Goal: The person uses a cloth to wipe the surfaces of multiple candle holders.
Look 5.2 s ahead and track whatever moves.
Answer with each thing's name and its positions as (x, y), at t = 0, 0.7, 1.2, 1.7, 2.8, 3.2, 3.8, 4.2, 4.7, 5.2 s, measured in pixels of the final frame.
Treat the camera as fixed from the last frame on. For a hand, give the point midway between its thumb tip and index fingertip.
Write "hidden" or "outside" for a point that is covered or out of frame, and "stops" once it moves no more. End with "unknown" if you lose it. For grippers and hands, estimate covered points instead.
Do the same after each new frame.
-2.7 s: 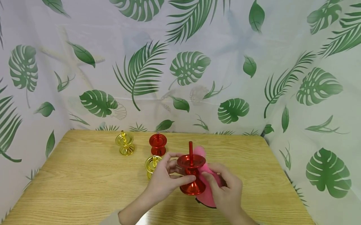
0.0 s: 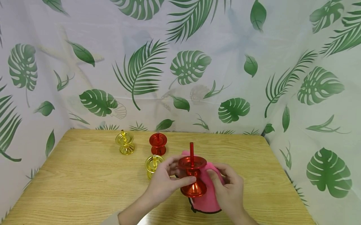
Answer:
red candle holder: (193, 175) (192, 174) (193, 176) (195, 178) (189, 178) (171, 170) (129, 158) (125, 165) (122, 169) (121, 170)
pink cloth with black trim: (208, 191) (206, 177) (210, 195) (208, 200) (210, 194) (208, 191) (216, 192) stops
left hand: (197, 162) (195, 162) (196, 164) (198, 166) (193, 165) (175, 160) (138, 152) (134, 157) (130, 162) (130, 162)
right hand: (210, 163) (205, 177) (210, 166) (210, 163) (208, 169) (213, 166) (221, 165) stops

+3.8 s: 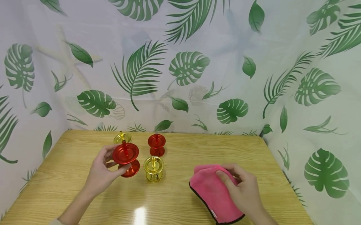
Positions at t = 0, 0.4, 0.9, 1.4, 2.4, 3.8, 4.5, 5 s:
red candle holder: (127, 159) (124, 166) (120, 171) stops
gold candle holder: (122, 140) (122, 140) (122, 140) (122, 140) (122, 140) (117, 144) (117, 135) (143, 151)
pink cloth with black trim: (215, 193) (216, 192) (215, 193) (215, 193) (217, 194) (217, 191) (215, 187) (210, 186)
left hand: (137, 153) (132, 158) (128, 163) (128, 164) (126, 139) (128, 137) (128, 132) (156, 147)
right hand: (220, 166) (222, 166) (221, 166) (220, 167) (223, 167) (222, 165) (220, 161) (217, 159)

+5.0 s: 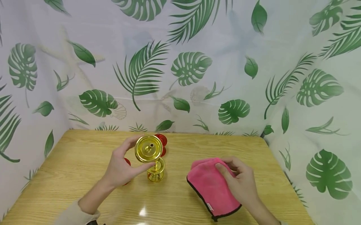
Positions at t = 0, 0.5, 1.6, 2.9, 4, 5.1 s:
gold candle holder: (149, 150) (168, 170) (180, 184) (180, 182) (179, 187) (177, 182)
pink cloth with black trim: (212, 186) (206, 187) (205, 200) (205, 202) (196, 185) (200, 197)
left hand: (158, 147) (181, 163) (195, 180) (192, 179) (192, 183) (191, 174)
right hand: (219, 159) (211, 160) (194, 175) (201, 177) (193, 184) (200, 176)

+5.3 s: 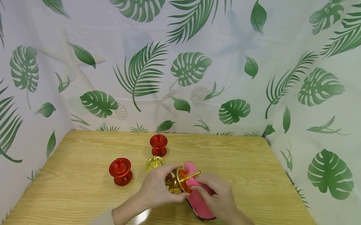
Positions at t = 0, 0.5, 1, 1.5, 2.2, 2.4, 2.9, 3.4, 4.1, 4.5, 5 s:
gold candle holder: (177, 183) (179, 182) (178, 184) (176, 183) (177, 183) (176, 182) (176, 183) (176, 183) (178, 179) (182, 179) (184, 179)
pink cloth with black trim: (198, 196) (197, 204) (197, 206) (204, 201) (196, 203) (195, 203) (194, 205) (198, 201) (197, 200) (197, 199) (200, 196)
left hand: (191, 175) (192, 177) (191, 177) (190, 176) (190, 176) (190, 175) (189, 176) (191, 176) (189, 163) (191, 165) (191, 167)
right hand: (196, 178) (194, 177) (194, 182) (208, 175) (193, 179) (190, 177) (189, 179) (199, 177) (200, 176) stops

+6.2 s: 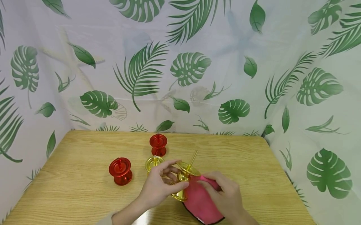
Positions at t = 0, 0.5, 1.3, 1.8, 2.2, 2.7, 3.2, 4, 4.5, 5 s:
gold candle holder: (184, 179) (182, 179) (185, 190) (187, 195) (185, 193) (181, 190) (182, 191) (184, 194) (179, 191) (180, 192)
pink cloth with black trim: (202, 200) (205, 195) (207, 190) (208, 190) (198, 181) (200, 175) (195, 177) (204, 194) (192, 174) (197, 183)
left hand: (190, 166) (191, 167) (193, 185) (195, 188) (192, 187) (190, 185) (190, 185) (191, 187) (188, 185) (187, 186)
right hand: (203, 175) (210, 169) (205, 163) (202, 170) (201, 178) (200, 189) (196, 179) (198, 173) (197, 188) (199, 178)

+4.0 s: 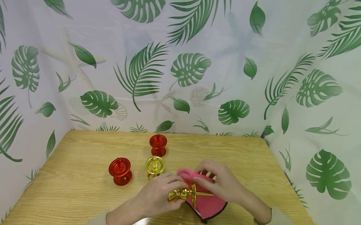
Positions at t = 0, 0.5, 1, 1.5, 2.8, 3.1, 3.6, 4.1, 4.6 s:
gold candle holder: (183, 194) (179, 191) (179, 192) (179, 186) (184, 176) (186, 176) (183, 176) (185, 177) (187, 178)
pink cloth with black trim: (204, 194) (192, 174) (197, 184) (200, 187) (200, 191) (199, 191) (199, 181) (199, 191) (201, 194)
left hand: (191, 187) (188, 185) (187, 186) (186, 181) (190, 164) (192, 165) (189, 165) (190, 167) (192, 167)
right hand: (198, 173) (196, 188) (199, 178) (208, 163) (209, 165) (205, 166) (196, 172) (201, 167) (205, 166)

